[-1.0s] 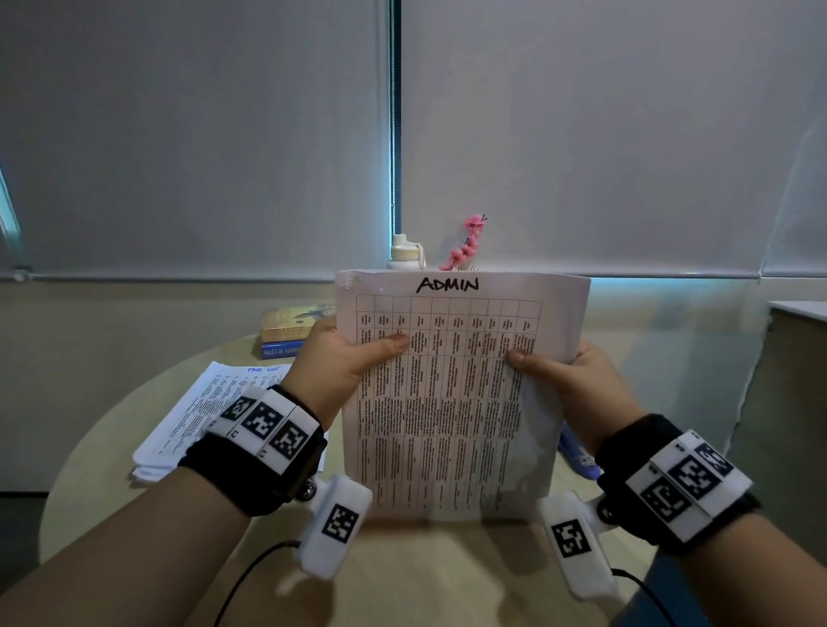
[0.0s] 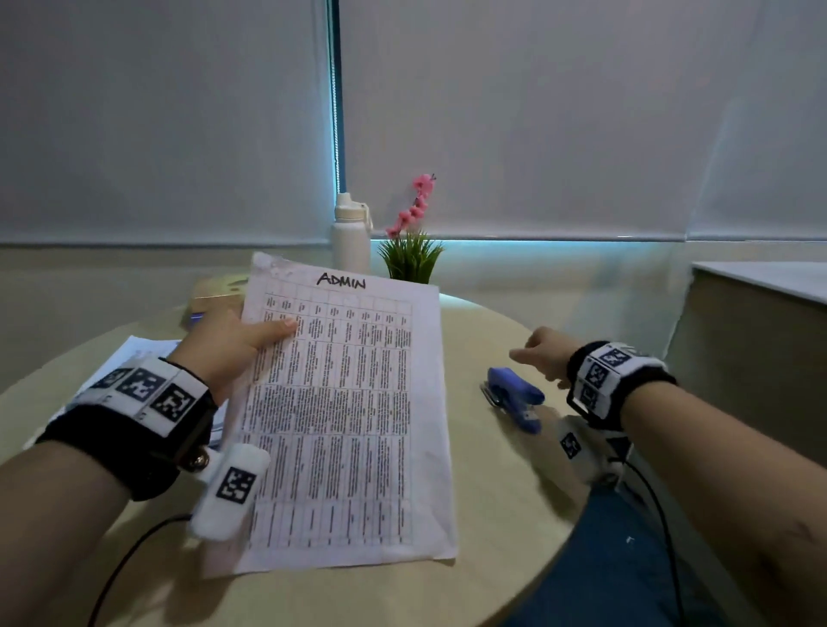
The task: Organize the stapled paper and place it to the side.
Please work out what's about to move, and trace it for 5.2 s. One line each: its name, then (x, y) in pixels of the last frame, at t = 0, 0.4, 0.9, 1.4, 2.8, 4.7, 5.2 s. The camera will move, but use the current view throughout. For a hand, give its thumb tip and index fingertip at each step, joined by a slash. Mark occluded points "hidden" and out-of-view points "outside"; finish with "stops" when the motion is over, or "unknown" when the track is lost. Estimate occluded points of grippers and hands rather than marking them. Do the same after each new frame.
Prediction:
printed sheets marked ADMIN: (339, 416) (346, 446) (394, 457) (418, 456) (322, 456) hidden hidden
blue stapler: (514, 396) (511, 391) (487, 244) (428, 232) (503, 315) hidden hidden
thick paper stack with blue heading: (129, 368) (129, 368) (129, 368) (129, 368) (129, 368) (129, 368) (250, 448)
left hand: (292, 325)/(298, 322) (309, 353)/(313, 354) (364, 355)/(369, 360) (403, 350)/(401, 357) (284, 351)/(289, 347) unknown
right hand: (508, 353)/(530, 362) (504, 380)/(521, 395) (485, 205)/(479, 225) (429, 181)/(435, 205) (501, 294)/(510, 295) unknown

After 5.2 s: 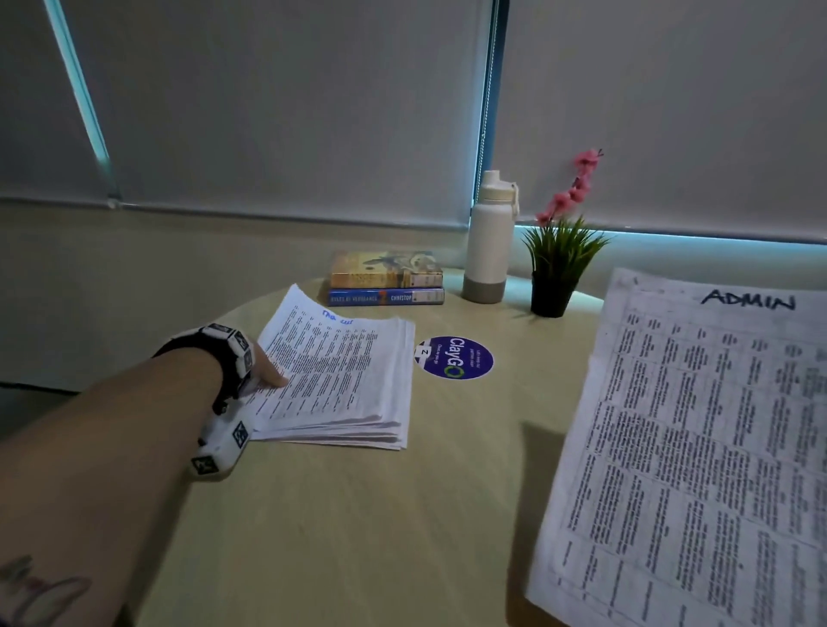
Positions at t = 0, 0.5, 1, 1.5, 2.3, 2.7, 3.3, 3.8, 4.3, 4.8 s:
printed sheets marked ADMIN: hidden hidden (519, 457) (546, 332) (606, 453) (595, 446) (565, 418) (504, 376) (482, 395) (478, 387)
thick paper stack with blue heading: (421, 490) (476, 542) (511, 575) (754, 278) hidden hidden hidden (500, 480) (483, 466) (477, 453)

